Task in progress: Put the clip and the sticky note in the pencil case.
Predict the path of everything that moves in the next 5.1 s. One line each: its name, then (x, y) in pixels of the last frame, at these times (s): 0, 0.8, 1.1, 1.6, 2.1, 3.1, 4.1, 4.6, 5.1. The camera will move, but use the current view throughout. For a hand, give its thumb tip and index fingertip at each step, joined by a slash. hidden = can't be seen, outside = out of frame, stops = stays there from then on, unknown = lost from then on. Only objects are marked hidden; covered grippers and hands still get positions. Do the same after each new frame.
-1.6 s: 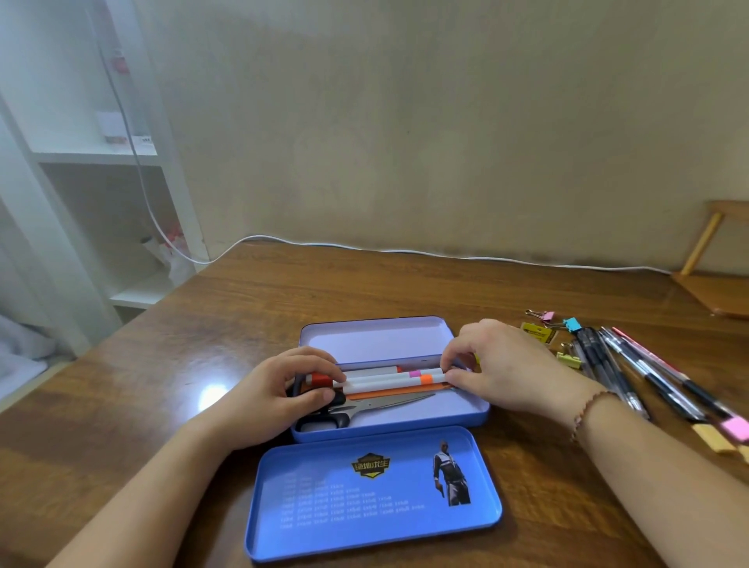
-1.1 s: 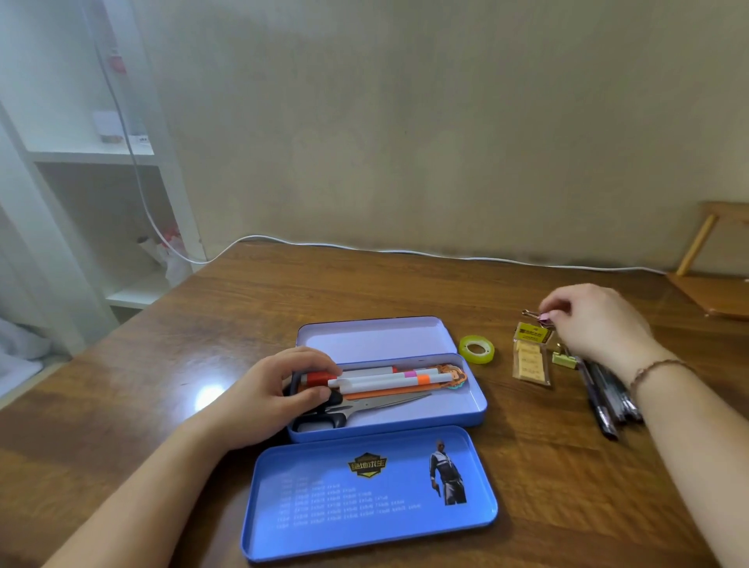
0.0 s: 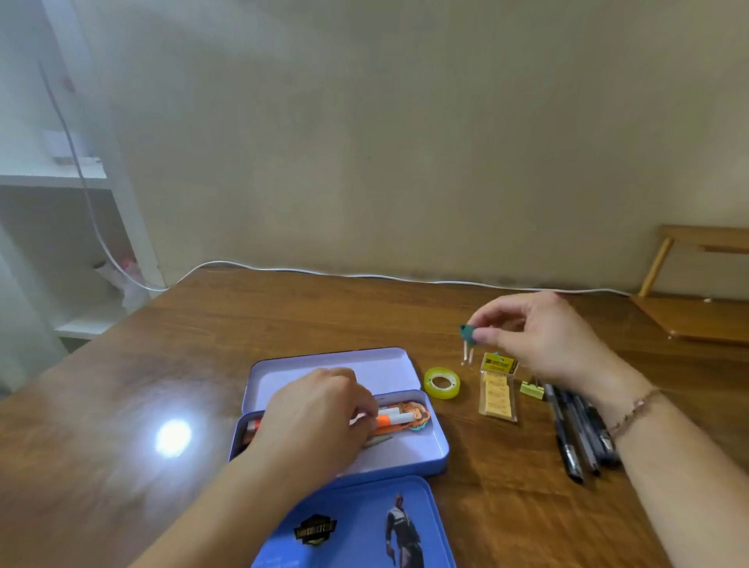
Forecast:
teal binder clip: (468, 335) (411, 408) stops
yellow binder clip: (532, 390) (532, 390) (532, 390) (532, 390) (532, 390) (530, 393) (468, 428) (425, 452) (425, 452)
pink binder clip: (510, 344) (510, 344) (510, 344) (510, 344) (510, 344) (510, 344) (510, 344) (510, 344) (523, 314)
left hand: (383, 402)/(384, 400) (372, 411)/(375, 402) (370, 410)/(373, 404) (383, 423)/(378, 402) (391, 467)/(390, 449) (395, 434)/(414, 407) (395, 435)/(413, 427) (408, 443)/(419, 415) (409, 477)/(418, 408)
right hand: (472, 335)/(468, 333) (407, 387)/(403, 382) (401, 391)/(398, 377) (535, 242)/(535, 242) (693, 460)/(676, 441) (531, 388)/(527, 386) (399, 494)/(403, 460) (532, 331)/(513, 316) (522, 321)/(517, 315)

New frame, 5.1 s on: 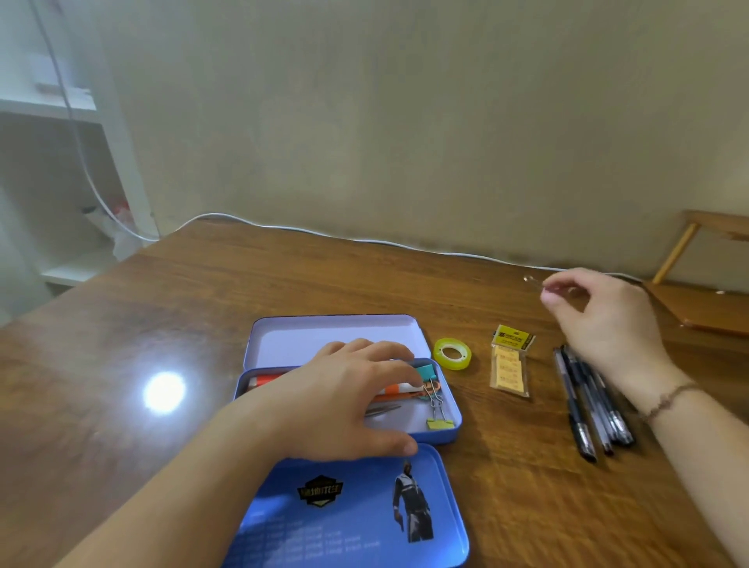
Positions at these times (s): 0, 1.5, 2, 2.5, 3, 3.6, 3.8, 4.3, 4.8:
pink binder clip: (548, 288) (445, 387) stops
blue binder clip: hidden (506, 335) (506, 335) (499, 334) (462, 316) (411, 415) (409, 415) (422, 394) (422, 394)
yellow sticky note pack: (509, 362) (512, 370) (529, 393) (524, 386) (524, 386) (524, 386) (524, 386) (527, 398) (528, 406)
left hand: (423, 445)/(433, 376) (421, 447)/(417, 416) (421, 443)/(417, 412) (424, 447)/(417, 387) (402, 444)/(405, 366) (390, 448)/(401, 365) (374, 448)/(392, 368) (403, 417)/(410, 354) (402, 404)/(411, 360)
right hand: (545, 296)/(540, 289) (518, 361)/(512, 338) (508, 368)/(517, 377) (494, 332)/(515, 341) (468, 312)/(455, 304) (409, 394)/(400, 390) (403, 422)/(402, 412) (511, 379)/(508, 365) (509, 429)/(482, 374)

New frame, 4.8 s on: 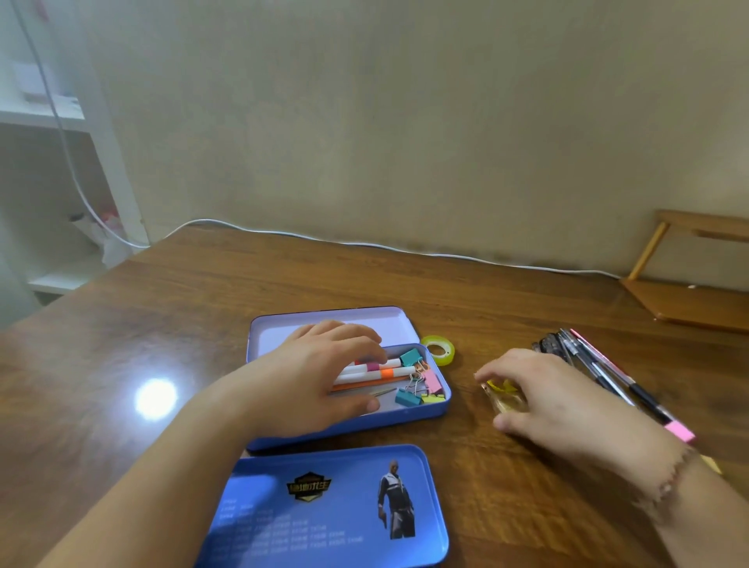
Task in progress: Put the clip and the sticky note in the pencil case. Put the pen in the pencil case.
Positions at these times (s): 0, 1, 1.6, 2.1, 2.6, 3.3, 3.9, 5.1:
blue tin pencil case: (351, 381) (331, 378) (347, 364) (356, 362) stops
blue printed tin tray: (325, 509) (325, 509) (325, 509) (325, 509) (402, 500) (478, 485) (531, 504) (550, 511)
yellow sticky note pack: (503, 396) (328, 406) (356, 384) stops
black gel pen: (550, 391) (550, 391) (550, 391) (550, 391) (550, 391) (557, 385) (587, 385) (551, 465)
left hand: (386, 398)/(395, 357) (314, 443)/(341, 338) (313, 410)/(330, 324) (337, 536)/(374, 366) outside/(480, 436) (444, 439)/(458, 420) (471, 414)/(482, 415) (481, 455)/(470, 438)
right hand: (488, 419)/(463, 369) (350, 381)/(319, 380) (468, 390)/(460, 375) (621, 319)/(615, 310) (648, 323)/(641, 314) (564, 419)/(539, 419) (635, 357)/(626, 324) (584, 385)/(607, 402)

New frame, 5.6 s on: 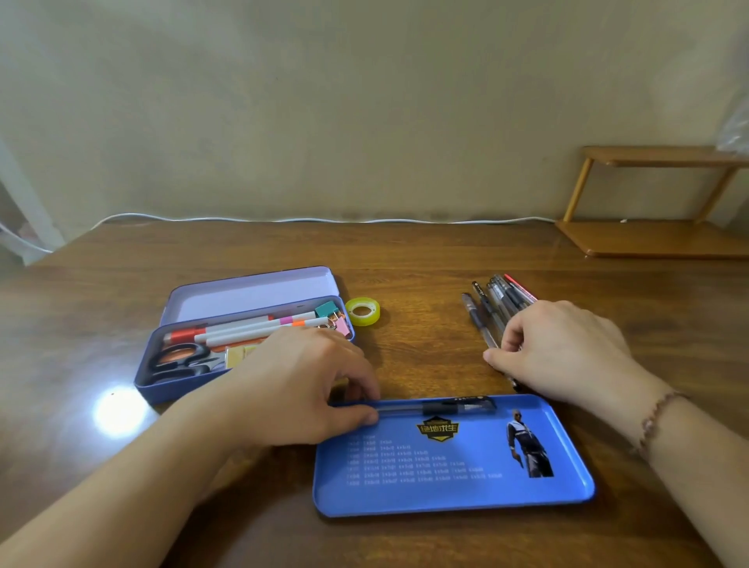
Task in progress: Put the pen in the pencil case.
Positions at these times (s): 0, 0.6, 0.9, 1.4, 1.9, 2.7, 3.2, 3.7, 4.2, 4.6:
black gel pen: (494, 319) (413, 422) (415, 423) (414, 419) (427, 420) (422, 416) stops
black gel pen: (482, 328) (482, 328) (482, 328) (482, 328) (482, 328) (500, 251) (455, 302) (423, 374) (417, 425) (418, 426)
left hand: (386, 416)/(382, 399) (356, 366)/(366, 361) (373, 424)/(372, 398) (372, 431)/(374, 399) (379, 423)/(377, 400) (391, 423)/(375, 409) (437, 391)/(421, 395) (388, 380)/(374, 385) (386, 436)/(389, 410) (384, 429)/(388, 411)
right hand: (476, 341)/(510, 361) (457, 435)/(464, 425) (449, 429)/(456, 419) (438, 428)/(458, 420) (483, 339)/(499, 340) (516, 271)/(510, 292) (435, 344)/(424, 353) (484, 378)/(483, 371) (446, 424)/(447, 416) (458, 394)/(471, 392)

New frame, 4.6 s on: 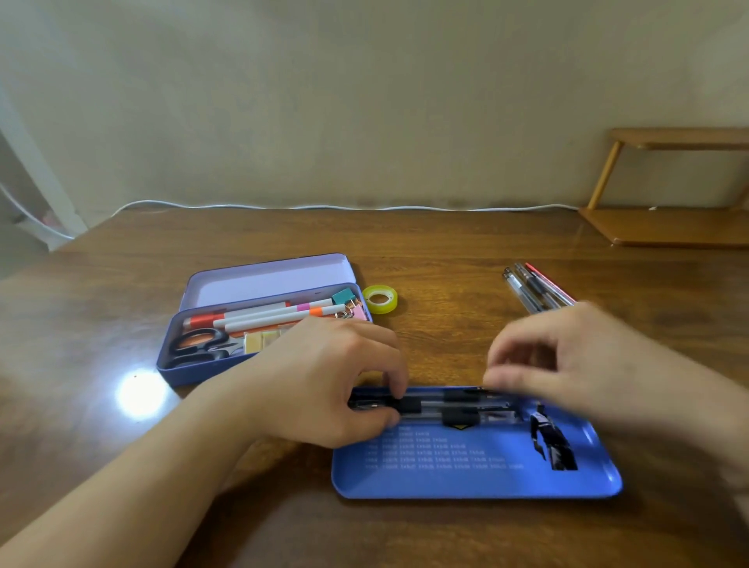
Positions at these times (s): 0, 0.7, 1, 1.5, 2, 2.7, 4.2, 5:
black gel pen: (523, 293) (518, 305) (505, 315) (443, 323) (542, 289) (431, 407) (432, 427) (432, 427)
black gel pen: (535, 292) (522, 302) (510, 309) (481, 334) (496, 320) (514, 304) (498, 316) (437, 434)
left hand: (404, 417)/(407, 399) (406, 362)/(404, 366) (406, 362)/(406, 363) (408, 319)/(411, 298) (425, 327)/(431, 301) (397, 404)/(393, 393) (420, 342)/(422, 273) (421, 410)/(413, 404)
right hand: (480, 384)/(494, 382) (543, 325)/(564, 331) (527, 338)/(543, 329) (496, 321)/(475, 320) (521, 293)/(478, 311) (469, 421)/(459, 412) (484, 318)/(486, 302) (495, 432)/(481, 410)

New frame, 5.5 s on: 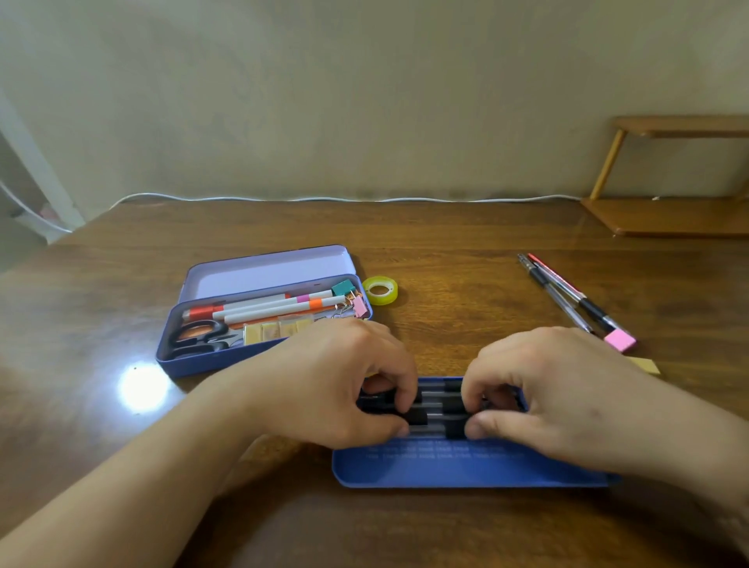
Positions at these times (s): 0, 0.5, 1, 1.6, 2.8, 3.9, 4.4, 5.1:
black gel pen: (558, 295) (554, 291) (455, 311) (438, 442) stops
black gel pen: (580, 300) (580, 300) (580, 300) (580, 300) (559, 294) (436, 456) (438, 457) (448, 458)
left hand: (412, 429)/(409, 412) (420, 362)/(405, 367) (393, 287)/(385, 229) (395, 458)/(393, 423) (407, 379)/(387, 380) (420, 401)/(429, 368) (411, 455)/(455, 359) (427, 497)/(468, 377)
right hand: (454, 430)/(462, 407) (549, 308)/(575, 316) (520, 331)/(527, 335) (477, 457)/(490, 437) (563, 303)/(577, 306) (464, 462)/(472, 443) (461, 462)/(476, 426) (562, 283)/(570, 293)

